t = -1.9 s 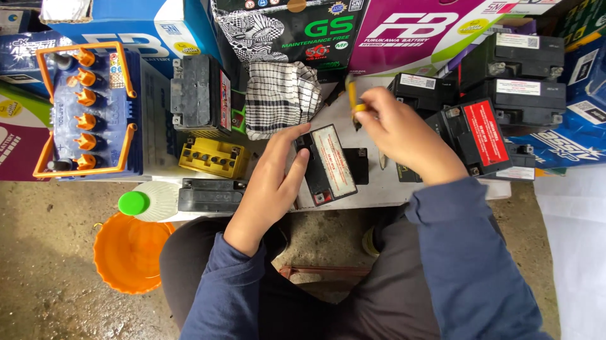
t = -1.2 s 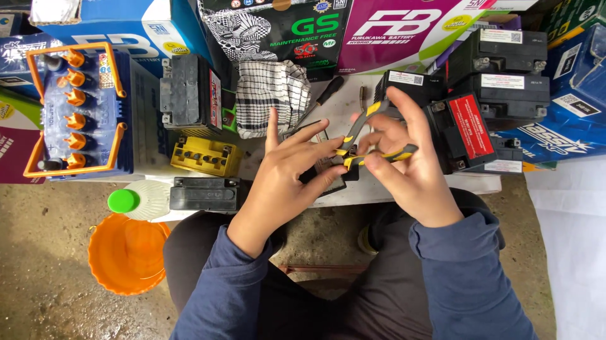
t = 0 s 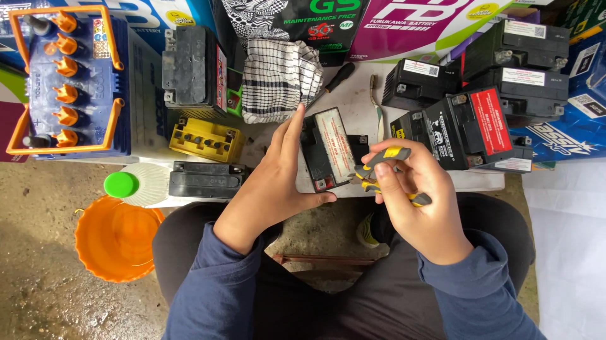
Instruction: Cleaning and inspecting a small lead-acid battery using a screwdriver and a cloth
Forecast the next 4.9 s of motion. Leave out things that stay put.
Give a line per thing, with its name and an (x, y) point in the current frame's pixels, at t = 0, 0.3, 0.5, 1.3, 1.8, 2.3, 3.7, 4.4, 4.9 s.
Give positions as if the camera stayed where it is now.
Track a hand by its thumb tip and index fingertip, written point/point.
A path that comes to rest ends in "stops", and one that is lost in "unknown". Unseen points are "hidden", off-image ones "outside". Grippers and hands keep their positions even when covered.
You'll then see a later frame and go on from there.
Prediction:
yellow and grey pliers: (386, 176) (385, 181) (382, 184) (378, 201) (382, 201) (382, 202) (391, 193) (364, 102) hidden
left hand: (334, 202)/(301, 106) (333, 201)/(300, 107) (334, 199)/(301, 107) (329, 197)/(294, 117) (328, 196)/(294, 118) (329, 195)/(293, 118) (344, 186)/(343, 138) (341, 187)/(330, 122) (340, 188)/(328, 118)
right hand: (380, 168)/(375, 153) (376, 176)/(374, 159) (374, 179)/(375, 162) (376, 195)/(389, 182) (383, 196)/(395, 187) (384, 198)/(396, 187) (404, 188)/(406, 178) (350, 101)/(361, 104) (329, 112)/(351, 87)

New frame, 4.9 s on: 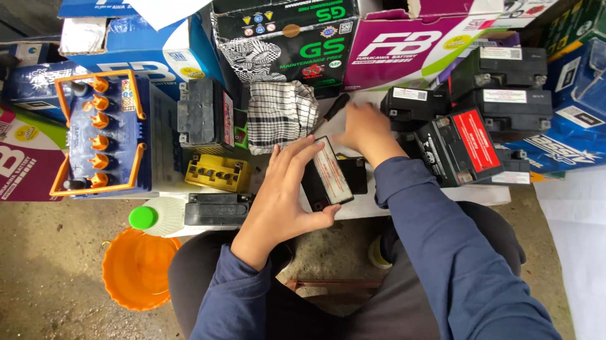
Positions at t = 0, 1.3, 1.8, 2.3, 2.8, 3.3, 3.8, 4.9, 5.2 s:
screwdriver with black and orange handle: (329, 114) (408, 165) (444, 155) (440, 184) (430, 188) (418, 193) (409, 190) stops
left hand: (338, 209)/(322, 146) (339, 211)/(324, 156) (340, 209)/(328, 158) (338, 208)/(330, 158) (341, 209)/(330, 156) (346, 207)/(335, 149) (346, 206)/(331, 146) stops
right hand: (331, 138)/(350, 113) (416, 186)/(417, 148) (462, 147)/(487, 108) (456, 182)/(488, 162) (446, 190)/(479, 171) (425, 192)/(466, 169) (394, 189)/(396, 182) (393, 183)/(398, 174) (396, 184)/(403, 178)

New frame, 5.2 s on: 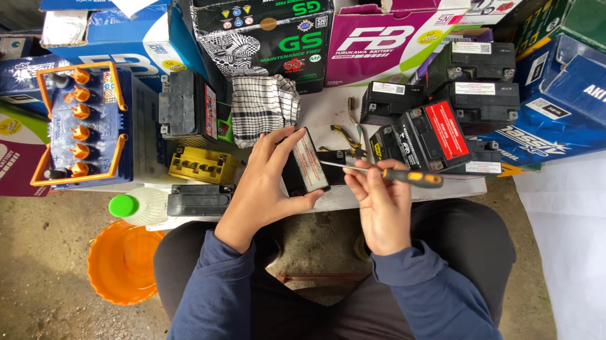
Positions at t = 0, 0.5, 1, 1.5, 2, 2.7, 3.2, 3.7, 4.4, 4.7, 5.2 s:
screwdriver with black and orange handle: (383, 173) (380, 176) (376, 169) (368, 187) (369, 179) (373, 172) (375, 159) (377, 144) (375, 140) (377, 156) (377, 147)
left hand: (322, 193)/(303, 132) (322, 194)/(302, 130) (323, 192)/(298, 126) (320, 192)/(294, 124) (321, 190)/(291, 121) (321, 191)/(294, 125) (320, 193)/(294, 124) (320, 193)/(294, 124) (319, 194)/(306, 134) stops
right hand: (372, 173)/(379, 166) (367, 176)/(373, 169) (362, 167)/(366, 163) (352, 180)/(362, 185) (353, 174)/(355, 169) (357, 165)/(350, 159) (361, 153)/(358, 150) (361, 141)/(360, 137) (362, 137)/(359, 134) (365, 150)/(361, 148) (365, 142)/(363, 136)

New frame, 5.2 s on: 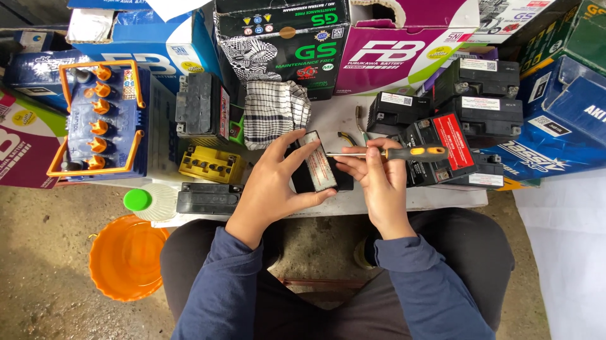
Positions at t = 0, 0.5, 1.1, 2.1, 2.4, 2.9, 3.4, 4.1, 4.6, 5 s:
screwdriver with black and orange handle: (385, 154) (387, 144) (393, 161) (388, 147) (390, 154) (391, 175) (384, 144) (380, 129) (398, 150) (394, 171)
left hand: (332, 194)/(319, 141) (332, 195)/(319, 140) (333, 195)/(313, 128) (330, 195)/(311, 130) (331, 199)/(314, 129) (334, 201)/(308, 123) (333, 201)/(309, 124) (333, 206)/(315, 129) (335, 203)/(318, 136) (336, 203)/(317, 134)
right hand: (374, 149)/(372, 143) (374, 143)/(372, 137) (386, 156)/(383, 151) (377, 142)/(376, 136) (381, 148)/(378, 143) (385, 167)/(382, 164) (374, 138)/(371, 134) (365, 131)/(359, 129) (384, 145)/(381, 141) (381, 162)/(379, 159)

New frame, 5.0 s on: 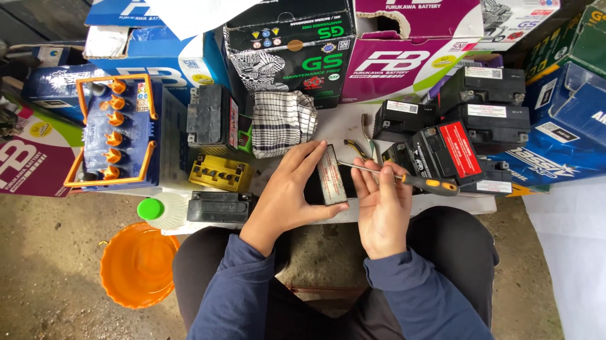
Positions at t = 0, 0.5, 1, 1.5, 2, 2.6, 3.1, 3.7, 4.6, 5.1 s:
screwdriver with black and orange handle: (401, 178) (394, 155) (393, 187) (392, 184) (373, 213) (392, 193) (389, 181) (385, 179) (395, 175) (395, 167)
left hand: (344, 209)/(325, 142) (343, 210)/(324, 138) (344, 209)/(322, 138) (344, 209)/(320, 136) (343, 208)/(316, 133) (344, 209)/(314, 132) (345, 209)/(315, 131) (344, 208)/(321, 136) (346, 208)/(328, 143) (347, 209)/(330, 144)
right hand: (388, 169)/(386, 165) (371, 150)/(367, 146) (354, 172)/(353, 161) (353, 170)/(349, 159) (345, 188)/(339, 172) (356, 181)/(350, 171) (351, 173)/(349, 164) (349, 172)/(346, 164) (355, 167)/(352, 160) (357, 163)/(354, 154)

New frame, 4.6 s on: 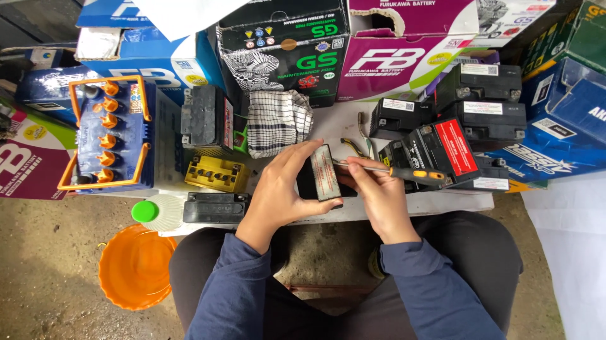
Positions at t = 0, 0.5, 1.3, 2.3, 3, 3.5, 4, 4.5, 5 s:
screwdriver with black and orange handle: (390, 172) (391, 165) (391, 148) (392, 149) (392, 152) (388, 152) (385, 179) (378, 179) (376, 162)
left hand: (341, 206)/(322, 142) (342, 207)/(324, 142) (338, 212)/(324, 142) (342, 215)/(322, 139) (342, 214)/(323, 139) (340, 210)/(318, 134) (340, 209)/(316, 132) (339, 208)/(314, 129) (339, 213)/(317, 134)
right hand: (351, 165)/(348, 158) (352, 160)/(350, 152) (353, 150)/(350, 142) (355, 151)/(351, 145) (357, 154)/(353, 147) (352, 158)/(349, 151) (349, 169)/(347, 161) (339, 170)/(336, 163) (340, 167)/(341, 151)

